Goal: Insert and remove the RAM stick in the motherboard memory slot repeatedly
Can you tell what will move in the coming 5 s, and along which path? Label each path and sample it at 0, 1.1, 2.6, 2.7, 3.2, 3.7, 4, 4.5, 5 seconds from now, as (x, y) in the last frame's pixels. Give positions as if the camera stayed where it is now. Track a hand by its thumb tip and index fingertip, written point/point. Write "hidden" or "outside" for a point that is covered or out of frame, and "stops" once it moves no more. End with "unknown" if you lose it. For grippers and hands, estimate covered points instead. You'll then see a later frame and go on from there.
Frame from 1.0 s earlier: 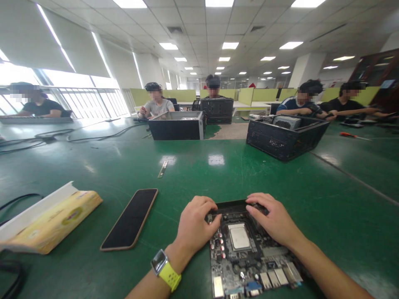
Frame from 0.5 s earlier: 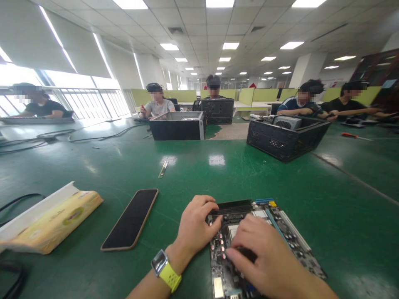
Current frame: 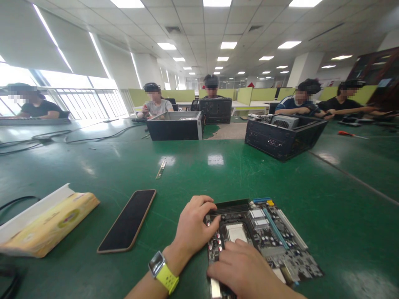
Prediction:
computer motherboard: (257, 243) (264, 230) (249, 252) (249, 252) (252, 247) (274, 211) (282, 201) (257, 241) (260, 241)
green RAM stick: (232, 203) (238, 195) (227, 207) (227, 207) (230, 207) (251, 182) (258, 177) (232, 200) (233, 199)
left hand: (216, 217)/(218, 213) (216, 217)/(219, 211) (212, 214)/(212, 215) (213, 214)/(213, 216) (210, 210)/(210, 216) (209, 208)/(209, 214) (212, 210)/(212, 212) (215, 215)/(216, 214) (218, 219)/(218, 202)
right hand: outside/(216, 278) (237, 253)/(233, 252) (246, 210)/(243, 211) (246, 210)/(243, 212) (208, 277)/(219, 275) (242, 231)/(240, 232) (252, 219)/(254, 220) (251, 204)/(250, 205) (253, 202)/(249, 200)

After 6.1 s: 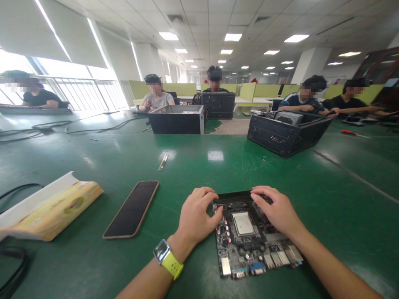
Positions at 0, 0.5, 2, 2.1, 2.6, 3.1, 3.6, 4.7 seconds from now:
left hand: (219, 207)/(220, 202) (216, 204)/(218, 194) (219, 208)/(220, 198) (219, 207)/(219, 197) (217, 206)/(218, 197) (214, 202)/(216, 197) (212, 199)/(214, 197) (223, 217)/(227, 200)
right hand: (254, 196)/(251, 194) (217, 281)/(224, 265) (254, 197)/(250, 198) (254, 197)/(250, 198) (254, 197)/(250, 198) (253, 200)/(250, 203) (205, 277)/(212, 266) (258, 194)/(259, 183)

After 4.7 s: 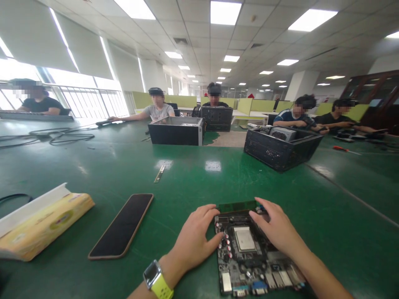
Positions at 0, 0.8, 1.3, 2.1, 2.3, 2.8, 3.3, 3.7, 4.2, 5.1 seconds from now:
computer motherboard: (262, 249) (257, 252) (257, 252) (256, 252) (257, 252) (257, 252) (259, 250) (282, 207) (254, 265) (254, 265)
green RAM stick: (237, 207) (235, 208) (235, 206) (235, 206) (235, 207) (235, 210) (234, 211) (260, 184) (230, 214) (228, 215)
left hand: (219, 235)/(222, 216) (213, 236)/(221, 211) (214, 235)/(221, 207) (213, 234)/(220, 208) (214, 234)/(221, 210) (214, 234)/(221, 214) (211, 224)/(216, 209) (213, 224)/(217, 209) (208, 227)/(213, 222) (201, 217)/(212, 220)
right hand: (255, 211)/(256, 199) (253, 212)/(253, 203) (255, 209)/(253, 202) (256, 209)/(253, 203) (255, 209)/(253, 203) (252, 215)/(249, 210) (215, 293)/(217, 287) (259, 231)/(259, 232) (252, 215)/(249, 213) (249, 215)/(244, 215)

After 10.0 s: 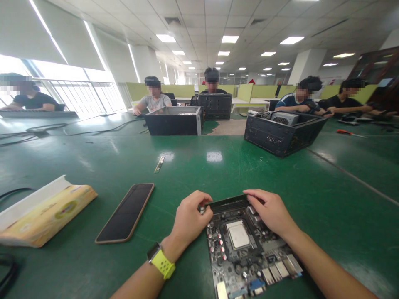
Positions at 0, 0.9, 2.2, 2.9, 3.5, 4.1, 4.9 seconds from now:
computer motherboard: (252, 244) (255, 235) stops
green RAM stick: (227, 201) (227, 200) (236, 197) stops
smartphone in a tan case: (127, 213) (127, 213) (129, 212) (125, 205) (116, 213) (122, 215) (122, 214)
left hand: (205, 209)/(211, 206) (198, 194)/(202, 193) (133, 202)/(114, 195) (140, 197)/(114, 183) (125, 192)/(124, 198) (114, 183)/(120, 191) (111, 182)/(125, 187)
right hand: (250, 196)/(242, 193) (220, 275)/(221, 276) (251, 200)/(248, 196) (250, 202)/(247, 200) stops

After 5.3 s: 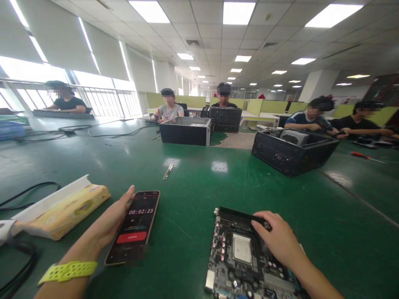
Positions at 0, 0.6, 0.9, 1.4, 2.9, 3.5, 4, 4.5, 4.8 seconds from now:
computer motherboard: (257, 258) (257, 258) (256, 259) (257, 261) (259, 266) (260, 266) (261, 255) (278, 247) (304, 216)
green RAM stick: (241, 213) (240, 213) (240, 214) (240, 215) (237, 219) (238, 220) (238, 215) (254, 204) (280, 188)
left hand: (139, 189)/(148, 198) (146, 194)/(150, 205) (152, 199)/(140, 196) (154, 213)/(147, 190) (220, 255)/(223, 220) (220, 256)/(224, 222) (215, 241)/(215, 232) (206, 228)/(203, 231) (210, 233)/(208, 235)
right hand: (256, 222)/(253, 219) (255, 221)/(253, 218) (256, 222)/(253, 218) (254, 225)/(251, 218) (258, 219)/(249, 215) (261, 219)/(251, 218) (230, 266)/(231, 262) (245, 244)/(244, 247) (272, 221)/(271, 225)

